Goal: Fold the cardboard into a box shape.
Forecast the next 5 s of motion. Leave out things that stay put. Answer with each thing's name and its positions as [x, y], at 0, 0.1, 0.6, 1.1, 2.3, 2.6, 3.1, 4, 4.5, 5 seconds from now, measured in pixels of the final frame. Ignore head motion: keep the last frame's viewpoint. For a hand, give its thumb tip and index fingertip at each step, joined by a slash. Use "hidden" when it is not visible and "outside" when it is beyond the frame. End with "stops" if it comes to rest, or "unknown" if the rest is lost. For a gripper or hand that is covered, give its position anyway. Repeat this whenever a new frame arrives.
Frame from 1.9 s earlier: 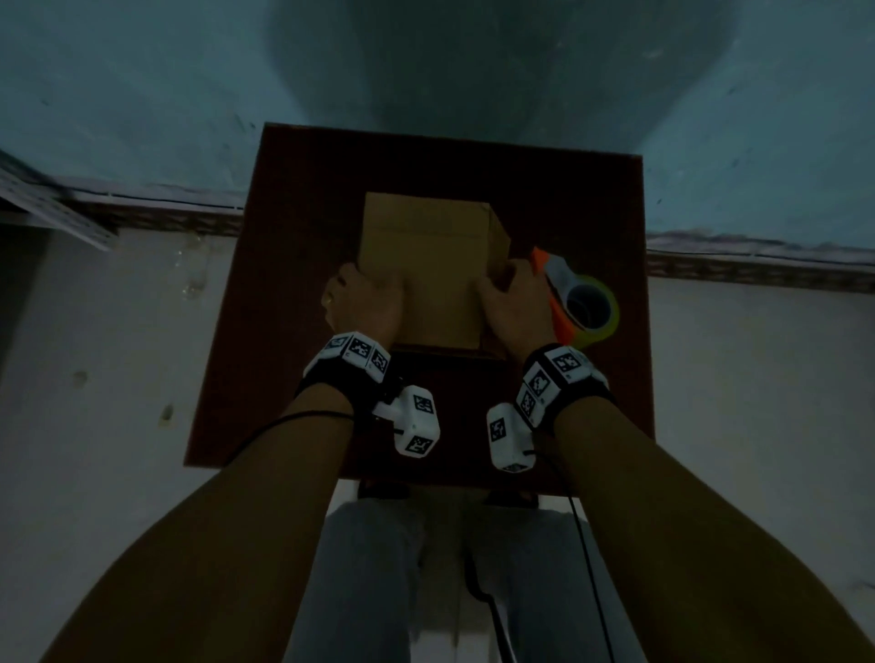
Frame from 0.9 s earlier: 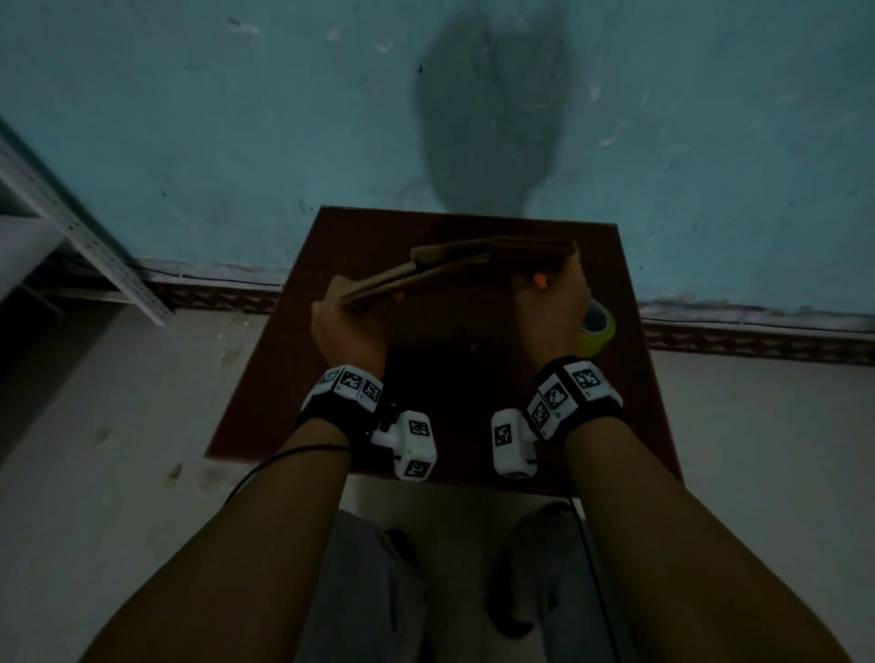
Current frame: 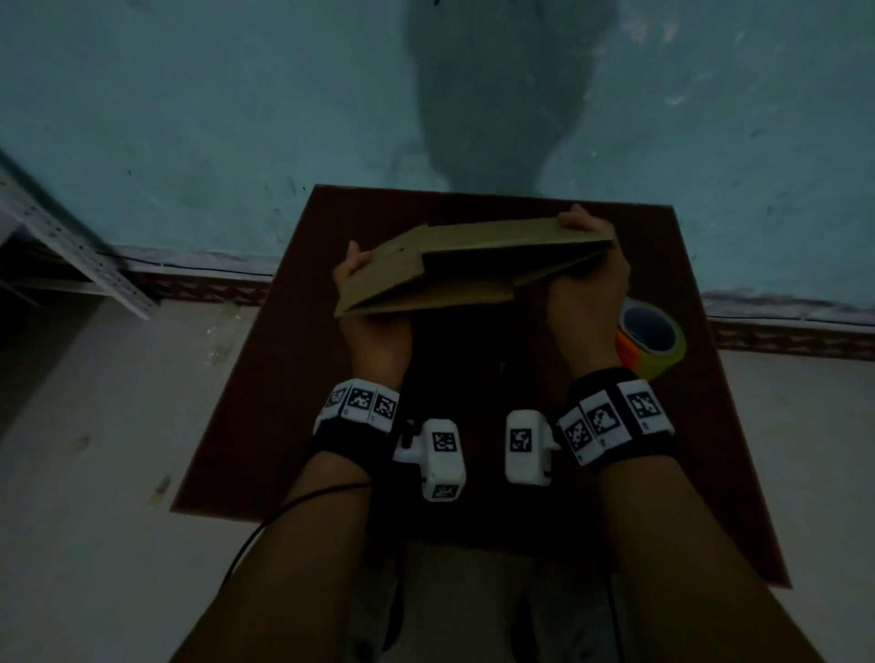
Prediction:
small brown cardboard box: [472, 264] [476, 235] [455, 263] [450, 263] [441, 281] [448, 279] [443, 281] [446, 275] [444, 273] [438, 271]
left hand: [396, 280]/[375, 259] [426, 274]/[397, 255] [438, 234]/[433, 228] [471, 296]/[397, 220] [421, 234]/[349, 226] [422, 243]/[398, 209] [428, 250]/[409, 219] [474, 324]/[427, 225] [450, 295]/[431, 238] [444, 283]/[414, 245]
right hand: [548, 259]/[559, 223] [550, 249]/[554, 216] [474, 240]/[464, 219] [461, 260]/[484, 219] [470, 266]/[474, 246] [481, 264]/[489, 240] [474, 264]/[478, 230] [474, 296]/[489, 227] [470, 301]/[483, 226] [481, 272]/[477, 236]

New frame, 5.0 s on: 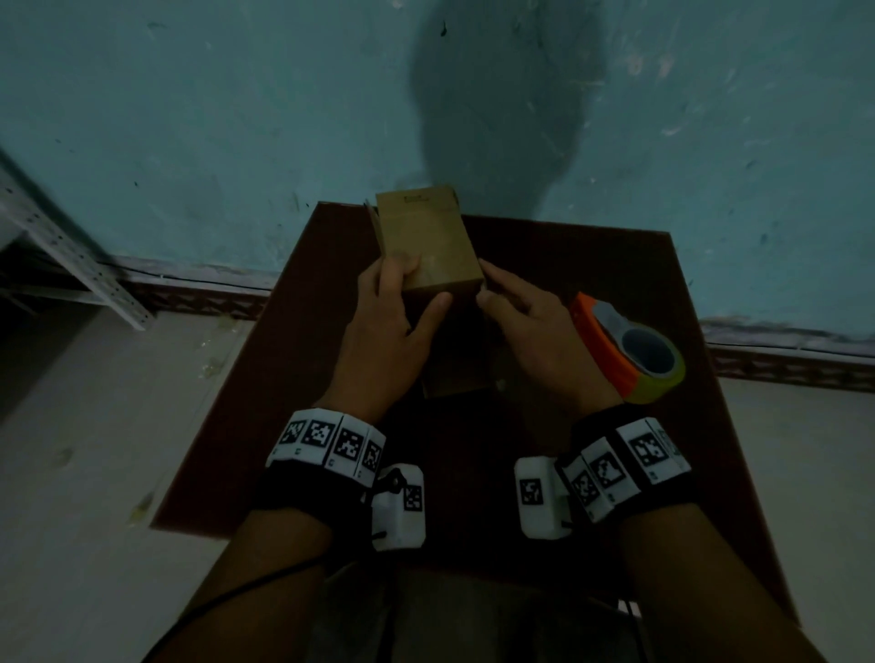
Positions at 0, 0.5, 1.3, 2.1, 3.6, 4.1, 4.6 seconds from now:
small brown cardboard box: [437, 284] [428, 266] [428, 280] [453, 274] [463, 336] [463, 336] [457, 360]
left hand: [443, 297]/[414, 259] [401, 300]/[372, 283] [382, 306]/[371, 275] [399, 299]/[395, 277] [451, 306]/[448, 285] [444, 321]/[445, 287] [432, 321]/[432, 306]
right hand: [481, 287]/[477, 252] [492, 323]/[518, 281] [502, 302]/[510, 248] [499, 308]/[491, 274] [495, 278]/[524, 249] [502, 281]/[516, 241] [491, 306]/[501, 295]

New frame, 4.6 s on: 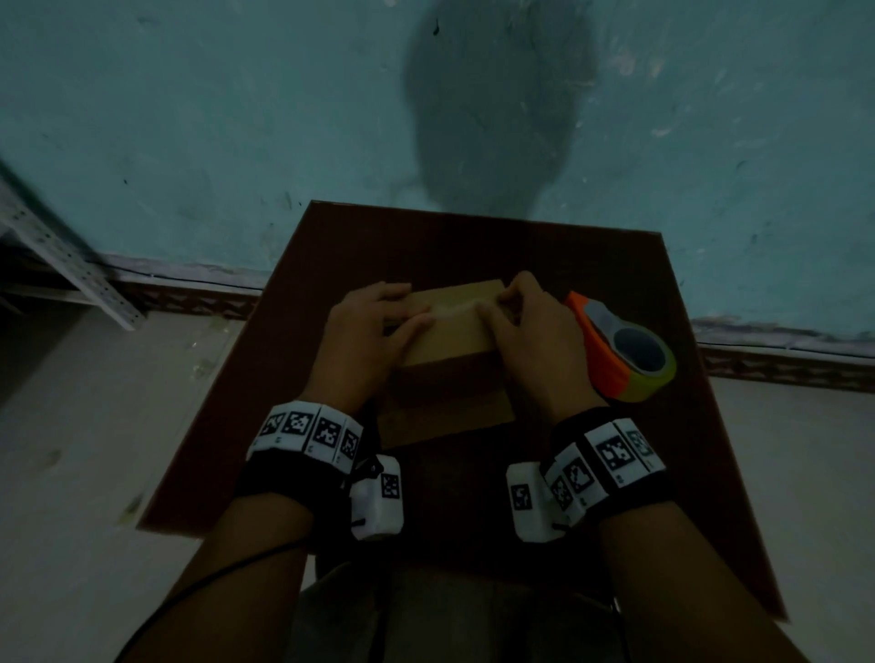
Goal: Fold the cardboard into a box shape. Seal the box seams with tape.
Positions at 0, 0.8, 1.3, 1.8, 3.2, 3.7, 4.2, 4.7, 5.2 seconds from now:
small brown cardboard box: [448, 358] [453, 368] [441, 374] [420, 375] [385, 388] stops
orange tape dispenser with tape roll: [622, 349] [595, 312] [473, 285] [459, 289] [429, 296] [429, 297] [429, 297] [420, 298] [440, 298]
left hand: [424, 319]/[423, 305] [439, 324]/[437, 313] [440, 324]/[434, 308] [406, 298]/[420, 289] [370, 290]/[377, 283] [373, 301]/[381, 286] [366, 295]/[375, 287] [344, 305]/[334, 283] [336, 308]/[319, 287]
right hand: [483, 304]/[493, 294] [585, 313]/[601, 321] [478, 249]/[496, 288] [448, 243]/[486, 286] [411, 258]/[457, 289] [410, 259]/[455, 288] [409, 258]/[457, 287] [401, 256]/[458, 287] [417, 261]/[476, 285]

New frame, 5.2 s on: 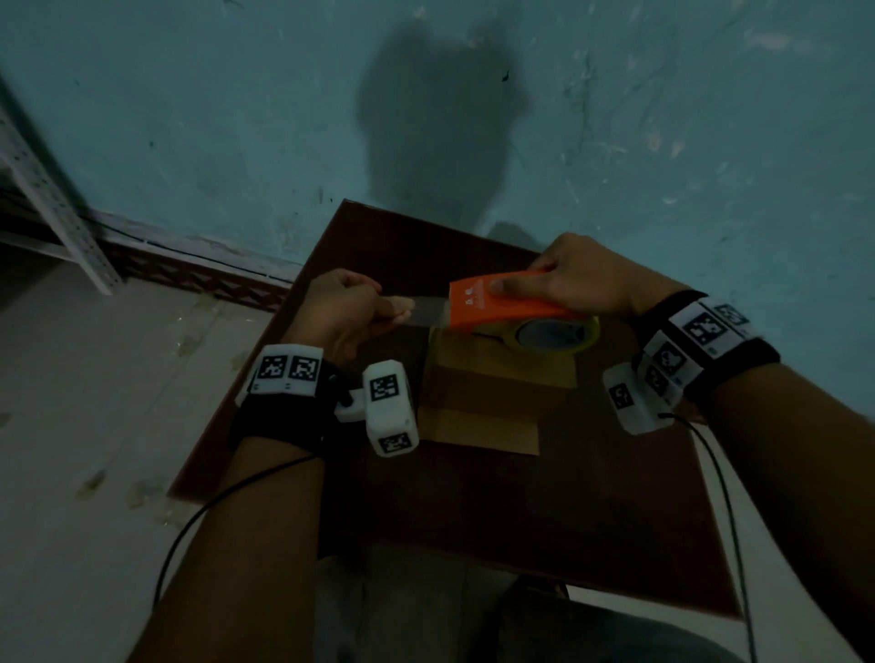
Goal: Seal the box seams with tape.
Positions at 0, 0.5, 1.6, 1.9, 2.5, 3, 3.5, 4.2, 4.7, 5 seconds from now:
small brown cardboard box: [492, 385] [492, 385] [509, 391] [513, 393] [536, 394] [549, 390] [557, 390] [484, 366] [497, 368] [501, 369]
orange tape dispenser with tape roll: [524, 313] [538, 324] [534, 331] [536, 331] [549, 330] [604, 337] [650, 359] [557, 354] [557, 359] [600, 370]
left hand: [400, 307]/[384, 285] [420, 336]/[410, 320] [437, 311]/[433, 321] [450, 299]/[441, 320] [458, 307]/[460, 320] [460, 304]/[457, 327] [462, 303]/[453, 322] [417, 298]/[373, 270] [481, 312]/[400, 270] [485, 312]/[403, 270]
right hand: [493, 277]/[530, 306] [499, 289]/[545, 313] [486, 297]/[547, 312] [487, 296]/[548, 310] [500, 298]/[559, 310] [553, 305]/[604, 325] [607, 326]/[652, 350] [520, 313]/[565, 337] [527, 322]/[559, 352] [571, 331]/[591, 363]

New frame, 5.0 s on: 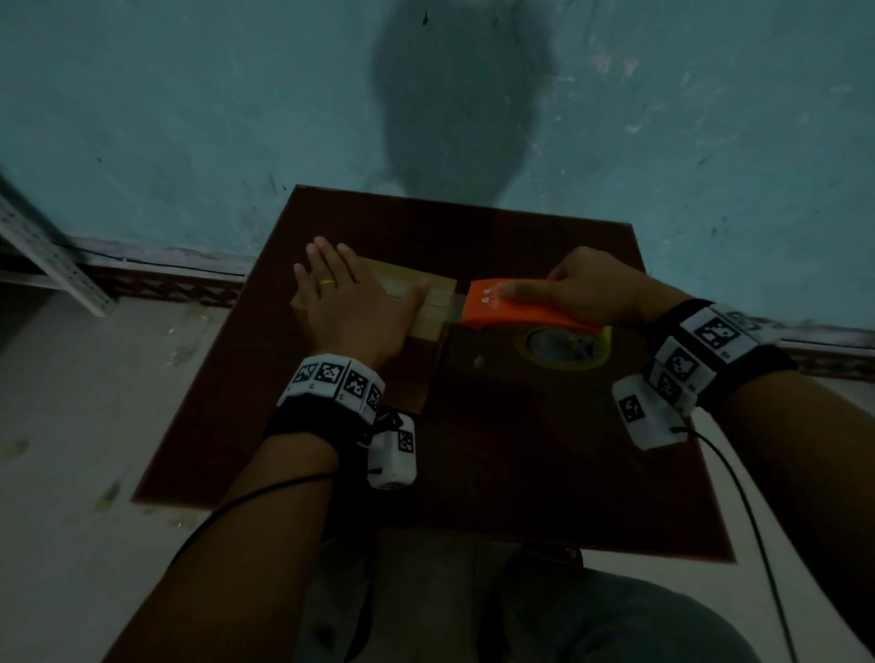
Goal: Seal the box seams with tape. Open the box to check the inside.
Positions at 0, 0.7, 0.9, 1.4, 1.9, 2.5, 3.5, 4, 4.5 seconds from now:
small brown cardboard box: [387, 334] [384, 332] [384, 332] [385, 327] [384, 326] [375, 322] [431, 250] [439, 266] [435, 264]
orange tape dispenser with tape roll: [539, 321] [512, 335] [507, 327] [479, 344] [576, 301] [603, 316] stops
left hand: [425, 277]/[338, 246] [454, 291]/[339, 246] [456, 290]/[338, 247] [454, 283]/[333, 250] [412, 259]/[321, 238] [368, 261]/[291, 263] [384, 287]/[369, 248] [355, 246]/[376, 272] [359, 238]/[362, 262]
right hand: [506, 284]/[547, 315] [469, 307]/[519, 315] [463, 303]/[517, 301] [460, 322]/[502, 325] [570, 306]/[594, 305] [462, 271]/[465, 304] [486, 292]/[496, 269] [473, 254]/[483, 287] [513, 261]/[502, 275]

